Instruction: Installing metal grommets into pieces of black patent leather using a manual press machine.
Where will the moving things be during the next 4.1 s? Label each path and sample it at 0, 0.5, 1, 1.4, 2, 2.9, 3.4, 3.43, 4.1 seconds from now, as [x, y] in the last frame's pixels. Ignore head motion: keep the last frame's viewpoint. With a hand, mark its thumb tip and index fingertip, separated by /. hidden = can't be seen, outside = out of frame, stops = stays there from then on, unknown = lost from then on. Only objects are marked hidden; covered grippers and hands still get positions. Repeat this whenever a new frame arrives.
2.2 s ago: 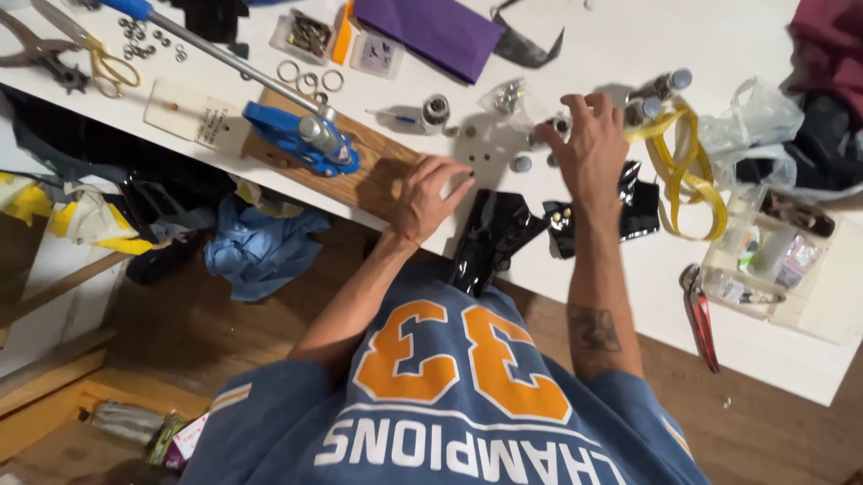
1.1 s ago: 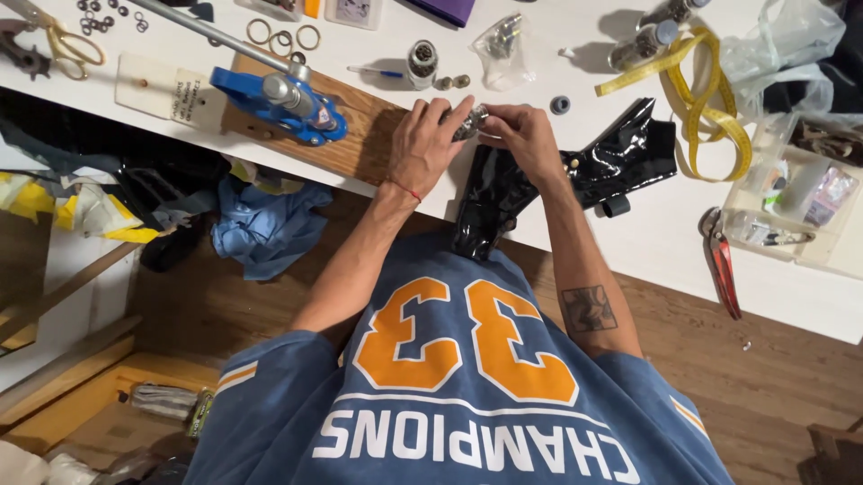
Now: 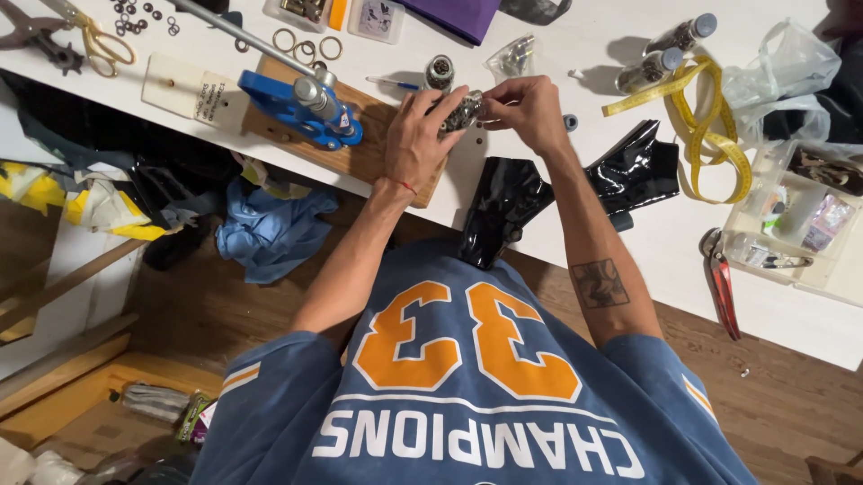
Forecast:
small clear jar of metal rivets: [461, 113] [451, 121] [442, 120] [441, 120] [443, 123] [457, 133] [452, 119] [451, 119] [470, 87]
left hand: [460, 133]/[466, 86] [463, 136]/[457, 92] [461, 137]/[442, 96] [461, 138]/[440, 95] [462, 141]/[442, 99] [447, 141]/[473, 122] [459, 135]/[458, 90] [461, 136]/[458, 91] [494, 108]/[473, 61]
right hand: [485, 102]/[483, 99] [495, 139]/[496, 126] [534, 128]/[534, 119] [556, 102]/[560, 97] [484, 144]/[486, 138] [483, 138]/[477, 136] [482, 115]/[481, 101] [482, 113]/[481, 101] [496, 144]/[494, 137]

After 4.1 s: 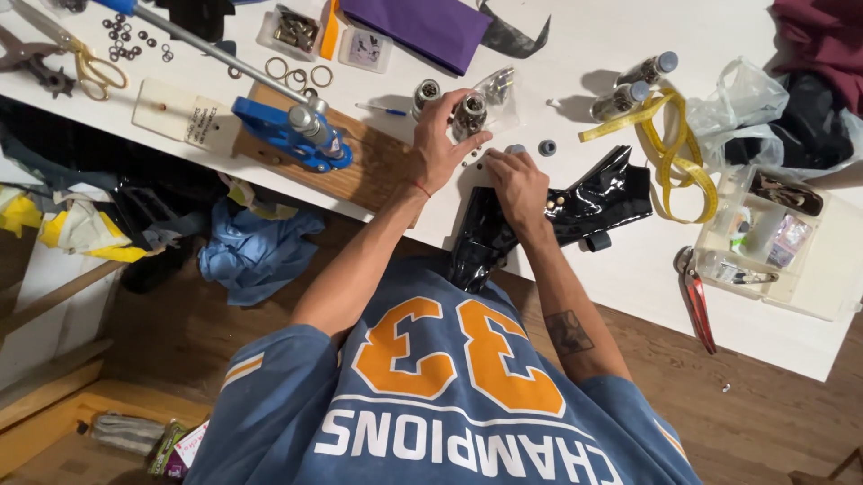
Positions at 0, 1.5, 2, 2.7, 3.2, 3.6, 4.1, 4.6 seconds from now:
small clear jar of metal rivets: [468, 117] [598, 121] [604, 120] [536, 100] stops
grey jar cap: [546, 147] [617, 114] [619, 115] hidden hidden [547, 92] stops
small silver metal pin piece: [552, 102] hidden hidden hidden [564, 91] [528, 198] hidden hidden
left hand: [490, 136]/[471, 93] [587, 133]/[604, 95] [570, 118]/[595, 78] [481, 252]/[480, 240] [428, 233]/[425, 224] [449, 242]/[446, 234] [451, 255]/[449, 246] [425, 248]/[421, 242]
right hand: [491, 169]/[489, 162] [602, 131]/[612, 116] [611, 126]/[616, 121] [575, 105]/[575, 102] [560, 86]/[564, 82] [527, 206]/[533, 196] [655, 261]/[651, 258] [650, 162]/[644, 154]

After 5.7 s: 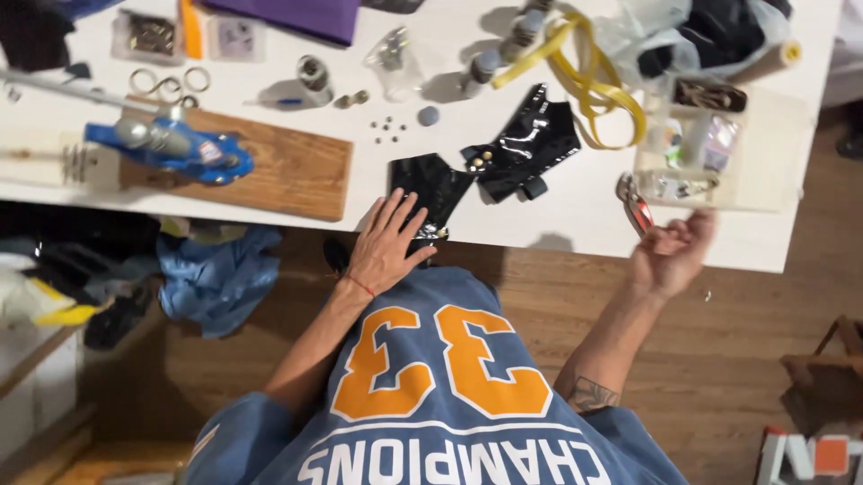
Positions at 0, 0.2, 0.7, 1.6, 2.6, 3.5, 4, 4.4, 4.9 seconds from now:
black patent leather piece: [427, 194] [427, 194] [427, 194] [427, 194] [427, 194] [427, 194] [427, 194] [429, 208] [456, 216]
small silver metal pin piece: hidden hidden [597, 216] [591, 195] [596, 212] stops
left hand: [435, 253]/[424, 211] [434, 246]/[425, 209] [423, 248]/[412, 213] [430, 236]/[419, 212] [387, 162]/[386, 146] [386, 166]/[380, 152] [401, 190]/[389, 176] [428, 272]/[428, 224] [477, 284]/[462, 242]
right hand: [713, 221]/[706, 213] [609, 220]/[615, 218] [582, 207]/[591, 205] [581, 195]/[595, 189] [460, 193]/[466, 182] [492, 175]/[499, 169] [467, 226]/[471, 217] [462, 241]/[451, 230] [471, 289]/[477, 237]

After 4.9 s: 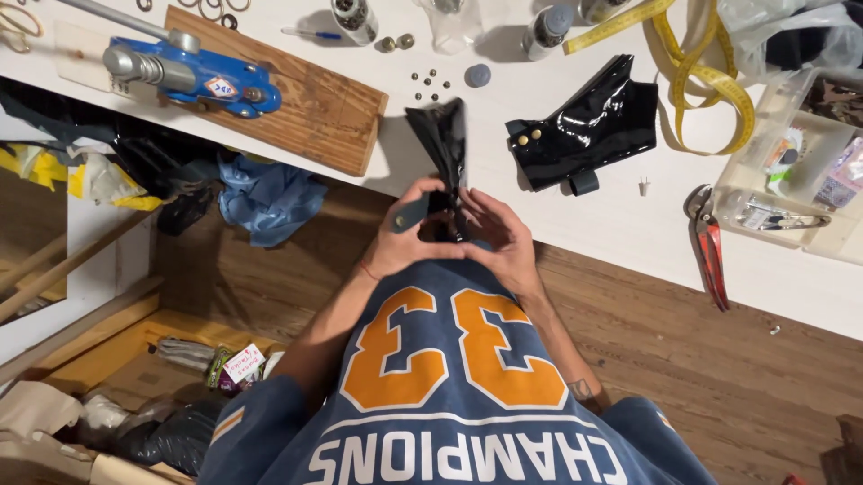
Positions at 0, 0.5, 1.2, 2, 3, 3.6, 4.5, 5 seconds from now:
black patent leather piece: [440, 164] [497, 166] [488, 169] [417, 129] stops
black patent leather piece: [589, 129] [589, 129] [608, 118] [488, 151] [388, 185] [362, 186] [391, 276] [382, 266]
tiny metal rivet: [434, 97] [434, 97] [434, 97] [434, 97] [434, 97] [434, 97] [426, 88] [414, 119]
left hand: [458, 244]/[451, 196] [502, 221]/[505, 200] [515, 236]/[516, 232] [388, 195]/[414, 153] [295, 170]/[273, 158] [285, 205]/[290, 190] [344, 283]/[356, 248] [337, 246]/[349, 240]
right hand: [461, 249]/[475, 191] [512, 237]/[532, 210] [618, 170]/[625, 151] [444, 211]/[448, 215] [369, 232]/[368, 195] [289, 244]/[301, 214] [424, 94]/[427, 82] [413, 111]/[414, 104]

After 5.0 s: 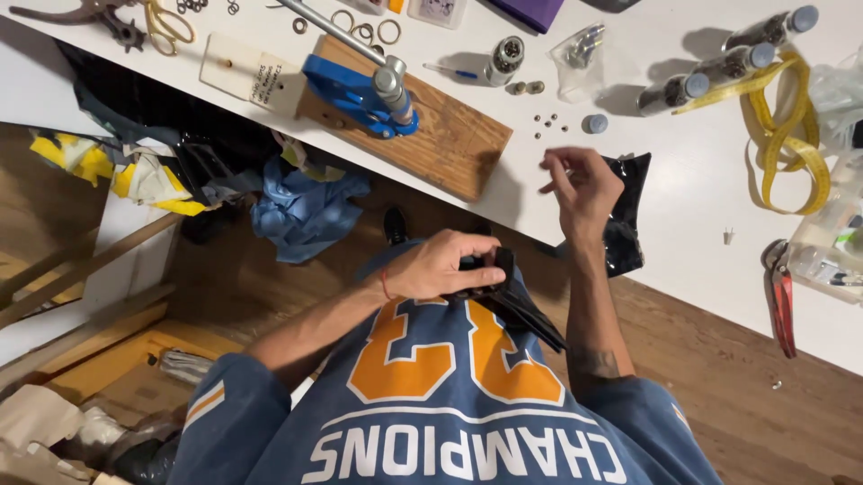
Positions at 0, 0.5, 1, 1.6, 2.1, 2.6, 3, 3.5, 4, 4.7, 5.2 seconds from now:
black patent leather piece: [506, 296] [497, 272] [499, 270] [494, 265] [499, 258] [503, 266] [492, 270] [500, 264] [504, 260] [508, 259] [519, 261]
tiny metal rivet: [545, 164] [524, 216] hidden hidden hidden hidden hidden hidden hidden hidden hidden
left hand: [502, 280]/[502, 274] [520, 269]/[494, 248] [534, 268]/[518, 253] [531, 261]/[518, 245] [529, 254]/[524, 233] [527, 263]/[520, 244] [528, 262]/[519, 248] [528, 253]/[527, 233] [530, 245]/[528, 227] [532, 235]/[532, 222] [532, 223]/[535, 210]
right hand: [550, 158]/[552, 152] [542, 230]/[539, 223] [566, 265]/[557, 252] [548, 251]/[551, 227] [552, 246]/[547, 238] [542, 259]/[551, 252] [539, 262]/[537, 247] [549, 244]/[552, 239] [546, 235]/[543, 228] [545, 226]/[548, 221] [546, 212]/[548, 195]

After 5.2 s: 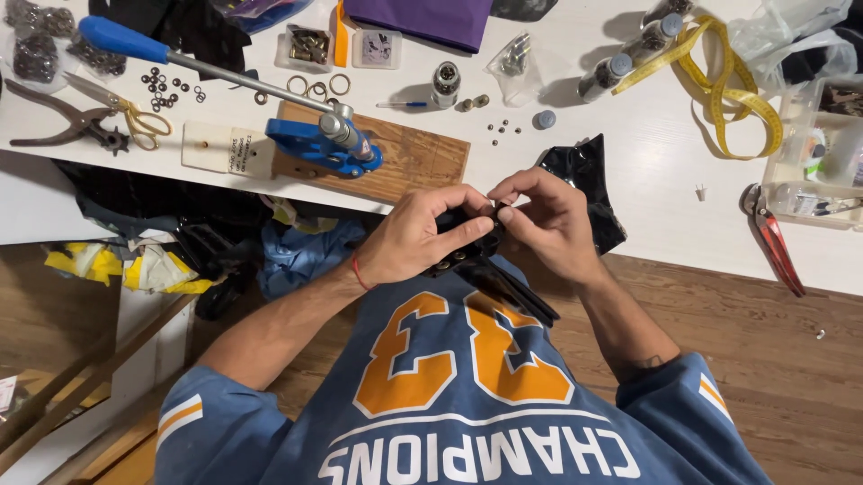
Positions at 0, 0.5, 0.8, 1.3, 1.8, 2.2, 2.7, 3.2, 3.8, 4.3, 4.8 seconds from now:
black patent leather piece: [485, 263] [467, 221] [479, 232] [472, 229] [416, 280] [426, 306] [427, 308] [435, 314] [440, 322] stops
tiny metal rivet: [506, 123] [506, 123] [506, 123] [506, 123] [506, 123] [506, 123] [490, 129] [457, 263] [473, 284] hidden hidden
left hand: [486, 225]/[489, 212] [476, 261]/[458, 235] [482, 254]/[473, 230] [471, 248]/[463, 230] [442, 267]/[437, 249] [451, 283]/[440, 283] [449, 281]/[445, 280] [464, 285]/[454, 284] [478, 295]/[464, 292] [474, 297]/[472, 294] [475, 299]/[464, 293]
right hand: [503, 212]/[501, 197] [502, 221]/[507, 210] [521, 218]/[515, 210] [495, 233]/[507, 224] [471, 270]/[495, 213] [499, 182]/[503, 169] [495, 134]/[497, 126] [474, 260]/[469, 258] [491, 285]/[488, 282] stops

